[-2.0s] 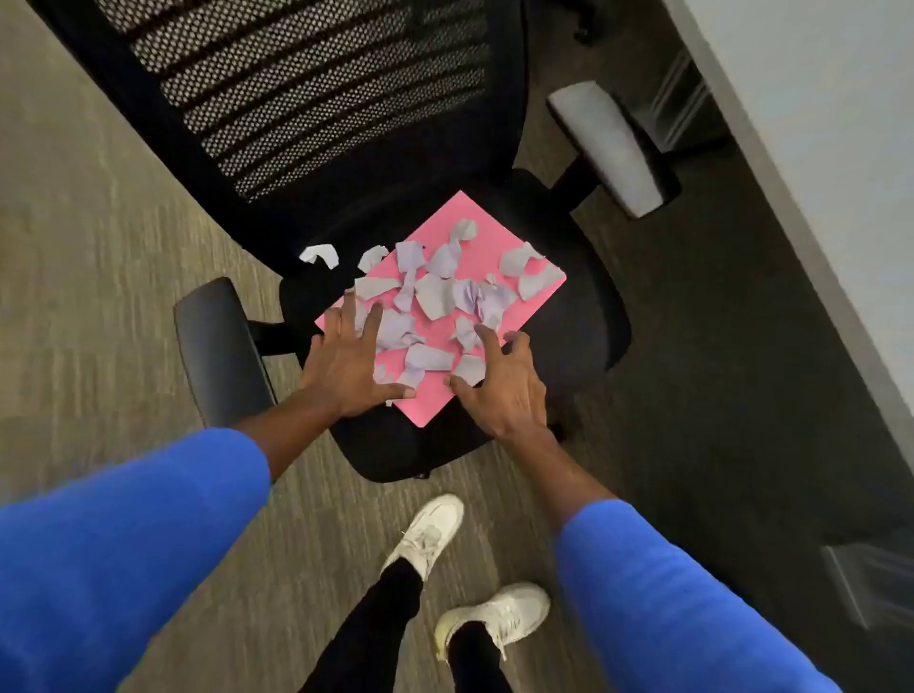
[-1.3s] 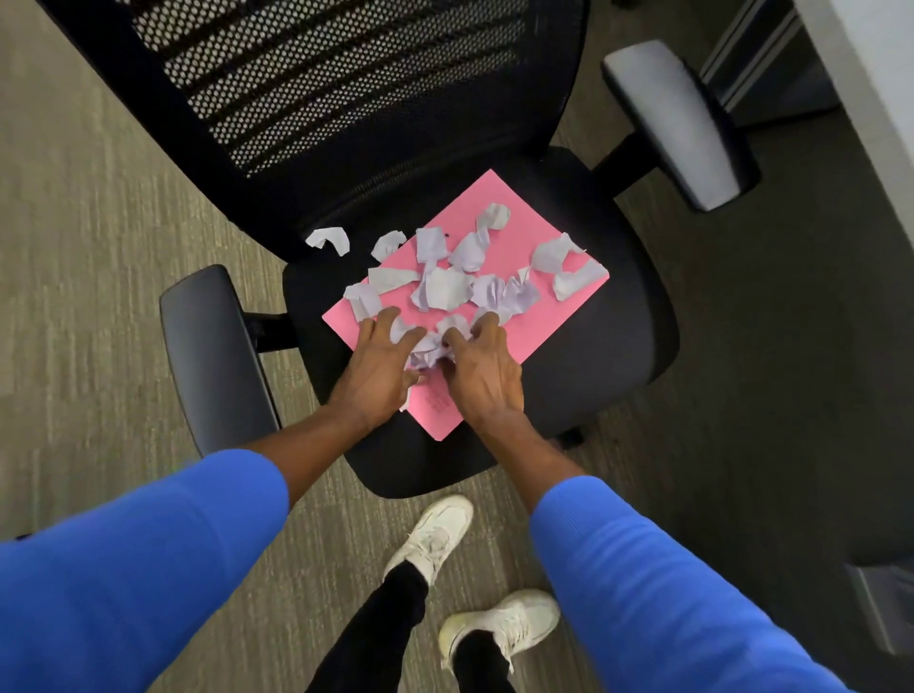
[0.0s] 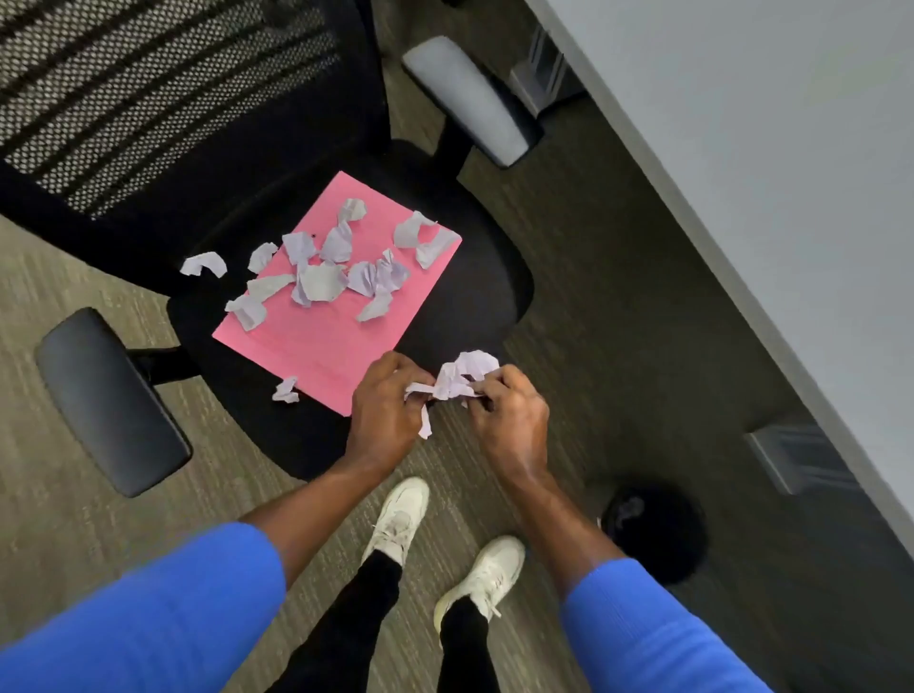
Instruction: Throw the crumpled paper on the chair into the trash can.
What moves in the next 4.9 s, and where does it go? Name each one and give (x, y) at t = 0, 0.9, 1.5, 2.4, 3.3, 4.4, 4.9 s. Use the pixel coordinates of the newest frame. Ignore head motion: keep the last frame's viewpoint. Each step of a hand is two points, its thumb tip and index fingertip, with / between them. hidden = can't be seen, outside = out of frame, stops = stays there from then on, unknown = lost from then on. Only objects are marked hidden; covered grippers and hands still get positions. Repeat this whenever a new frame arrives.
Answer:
bunch of crumpled paper scraps: (454, 379) (703, 565) (684, 531) (665, 526) stops
bunch of crumpled paper scraps: (293, 289) (293, 289) (293, 289) (293, 289) (293, 289) (318, 288) (406, 327)
bunch of crumpled paper scraps: (377, 280) (377, 280) (377, 280) (377, 280) (377, 280) (383, 285) (478, 343)
left hand: (422, 394)/(433, 388) (668, 545)/(665, 542) (696, 540)/(679, 519) (563, 459)/(562, 460) (326, 330)/(246, 300) (318, 302)/(313, 305) (408, 338)/(394, 348)
right hand: (473, 402)/(472, 387) (695, 588)/(704, 590) (698, 556)/(701, 549) (596, 463)/(599, 436) (360, 332)/(362, 259) (377, 299)/(380, 294) (470, 363)/(469, 351)

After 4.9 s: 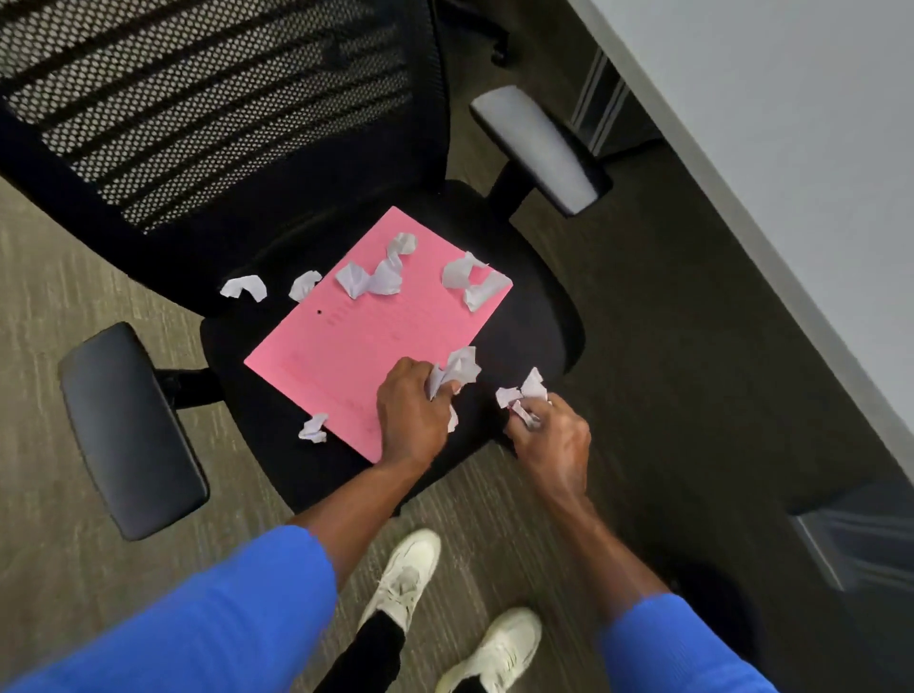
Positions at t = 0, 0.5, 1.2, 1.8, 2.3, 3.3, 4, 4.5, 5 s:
bunch of crumpled paper scraps: (453, 373) (618, 518) (720, 634) (702, 625) (702, 625) hidden hidden hidden hidden
bunch of crumpled paper scraps: (523, 396) (645, 568) (738, 659) (700, 620) (700, 620) hidden hidden hidden hidden
small crumpled paper scrap: (313, 429) (313, 429) (313, 429) (313, 429) (313, 429) (322, 428) (366, 425) (548, 498) (695, 630)
pair of crumpled paper scraps: (474, 281) (474, 281) (474, 281) (474, 281) (474, 281) (474, 281) (486, 345) (605, 538) (722, 679)
left hand: (452, 385)/(437, 394) (612, 530)/(598, 530) (718, 637)/(703, 606) (701, 673)/(688, 657) (594, 572)/(587, 579) (327, 447)/(320, 427) (369, 424)/(374, 419) (560, 500)/(559, 502) (674, 624)/(695, 642)
right hand: (516, 418)/(515, 404) (641, 599)/(644, 580) (735, 678)/(733, 670) (744, 689)/(739, 679) (656, 579)/(672, 551) (472, 324)/(451, 255) (500, 356)/(479, 340) (604, 554)/(595, 523) (723, 676)/(715, 667)

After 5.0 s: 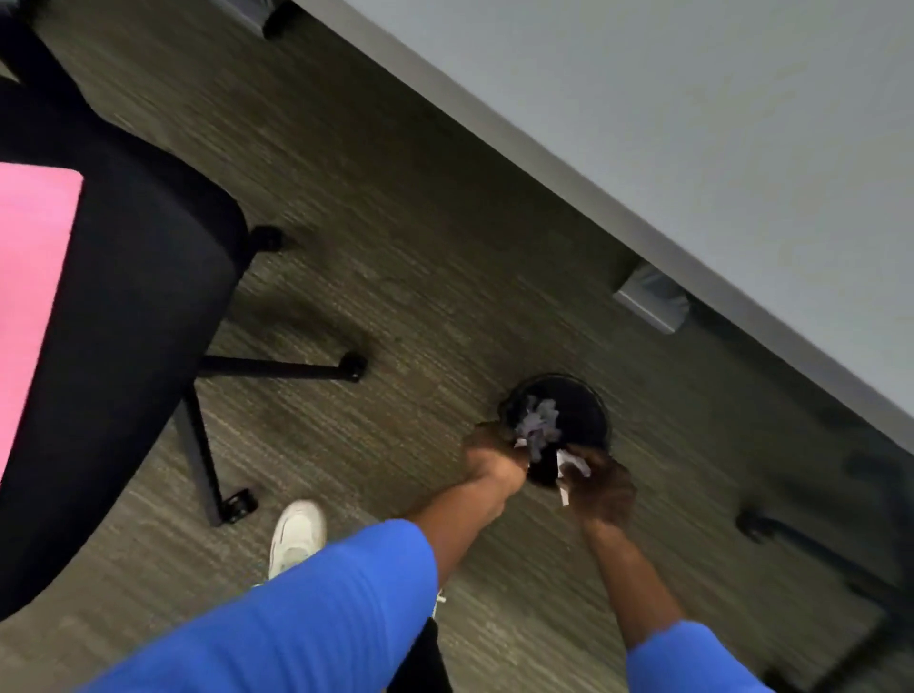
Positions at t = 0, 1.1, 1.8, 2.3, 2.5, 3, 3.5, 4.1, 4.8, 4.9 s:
two white paper scraps: outside outside outside outside outside outside outside outside (482, 415) (513, 416)
three crumpled paper scraps: outside outside outside outside outside outside outside (238, 334) (544, 453) (569, 456)
left hand: (503, 450)/(522, 455) (413, 446)/(400, 460) outside outside outside outside outside outside (476, 411)/(471, 417) (504, 416)/(500, 421)
right hand: (566, 466)/(563, 461) (475, 423)/(474, 385) outside outside outside outside outside (210, 341)/(196, 319) (537, 451)/(539, 444) (560, 457)/(563, 451)

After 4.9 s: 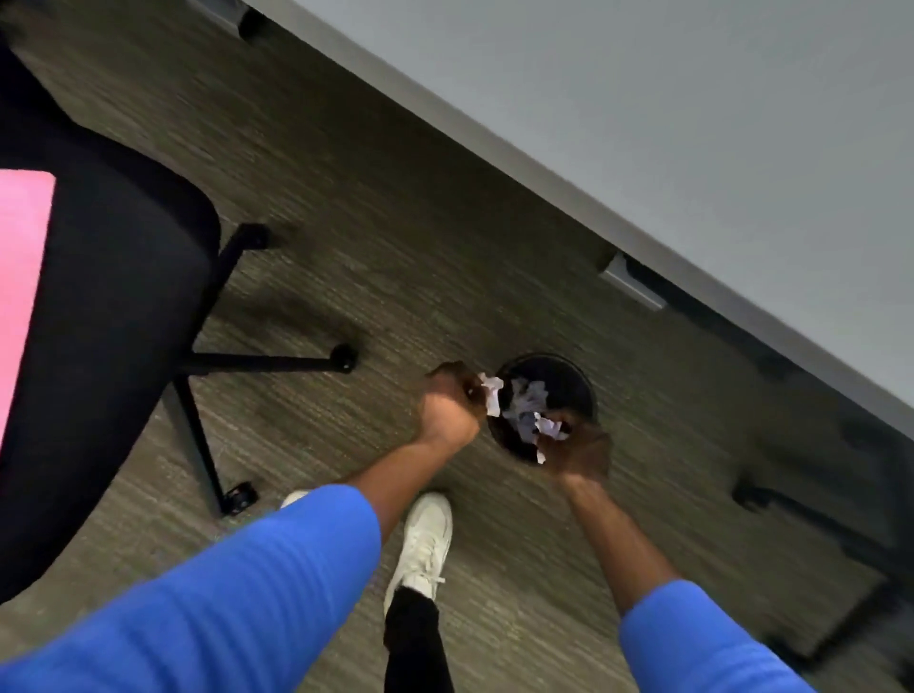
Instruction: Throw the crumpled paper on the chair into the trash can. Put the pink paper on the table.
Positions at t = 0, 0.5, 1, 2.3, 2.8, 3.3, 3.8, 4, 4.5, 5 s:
two white paper scraps: (490, 393) (537, 399) (533, 394) hidden hidden hidden hidden hidden hidden hidden
three crumpled paper scraps: (548, 430) (557, 431) (536, 408) hidden hidden hidden hidden hidden hidden hidden
pink paper folder: (17, 272) (17, 272) (17, 272) (17, 272) outside outside outside hidden hidden hidden
left hand: (480, 393)/(478, 398) (548, 408)/(524, 407) (512, 406)/(497, 408) outside outside outside unknown
right hand: (539, 431)/(542, 425) (563, 421)/(582, 403) (535, 409)/(552, 395) outside/(29, 307) (5, 360)/(30, 303) outside outside unknown

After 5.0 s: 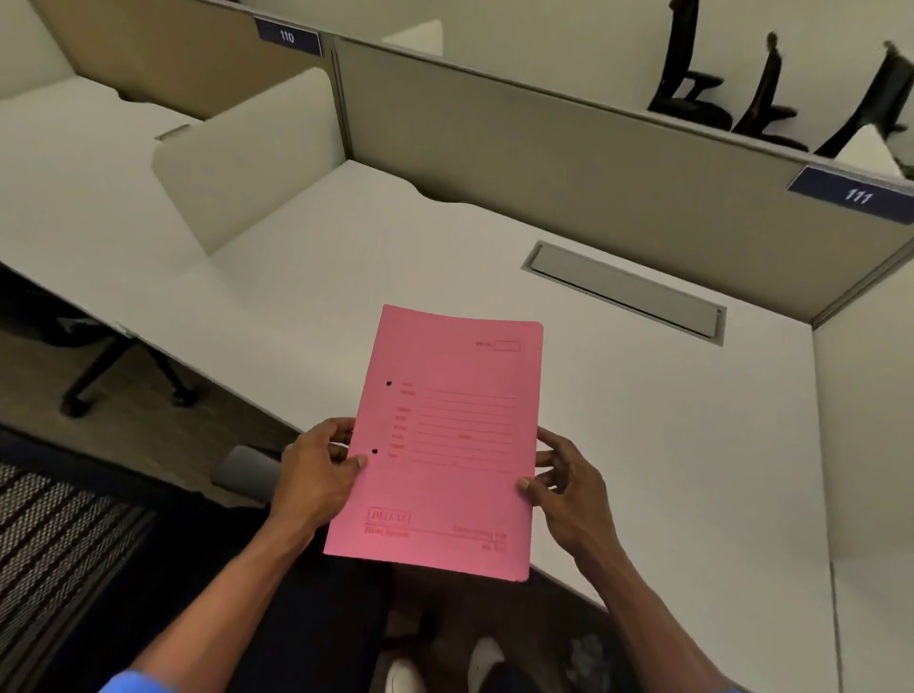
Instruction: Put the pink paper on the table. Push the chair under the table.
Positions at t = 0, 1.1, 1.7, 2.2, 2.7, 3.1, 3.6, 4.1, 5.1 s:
pink paper folder: (446, 439) (487, 270) (479, 260) (485, 256) (486, 252) (480, 247) stops
left hand: (366, 453)/(357, 419) (442, 269)/(444, 256) (435, 246)/(434, 235) (453, 244)/(441, 240) (458, 242)/(437, 226) (447, 269)/(437, 278) (378, 410)/(370, 420) (320, 604)/(309, 608) outside
right hand: (520, 474)/(533, 430) (530, 292)/(538, 255) (506, 278)/(513, 264) (506, 273)/(515, 268) (504, 272)/(522, 266) (498, 317)/(506, 301) (447, 426)/(451, 413) (424, 589)/(428, 576) outside

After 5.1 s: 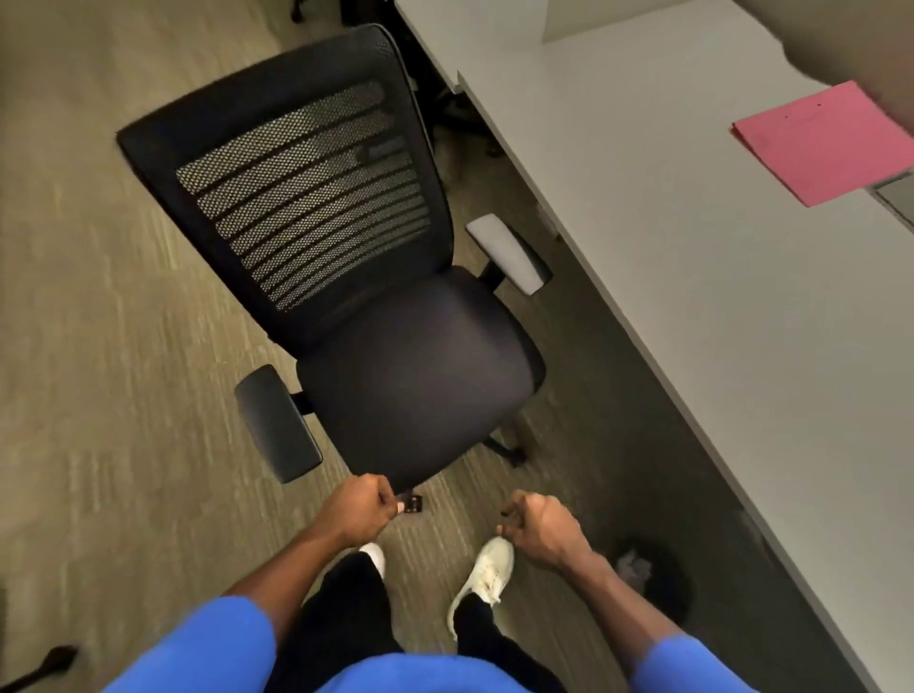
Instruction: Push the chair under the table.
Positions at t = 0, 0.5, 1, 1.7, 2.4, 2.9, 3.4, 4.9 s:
black mesh office chair: (378, 314) (378, 314) (394, 309) (394, 306) (421, 324) (460, 340) (498, 350) (536, 406)
left hand: (398, 507)/(389, 515) (268, 455)/(253, 460) (192, 283)/(172, 251) (181, 215)/(204, 216) (242, 338)/(264, 329) (349, 407)/(344, 416) (329, 428)/(364, 407) (366, 286)/(390, 239)
right hand: (500, 528)/(502, 517) (375, 500)/(384, 480) (241, 454)/(280, 420) (288, 471)/(301, 436) (399, 525)/(403, 484) (383, 441)/(408, 427) (290, 382)/(328, 373) (447, 472)/(484, 449)

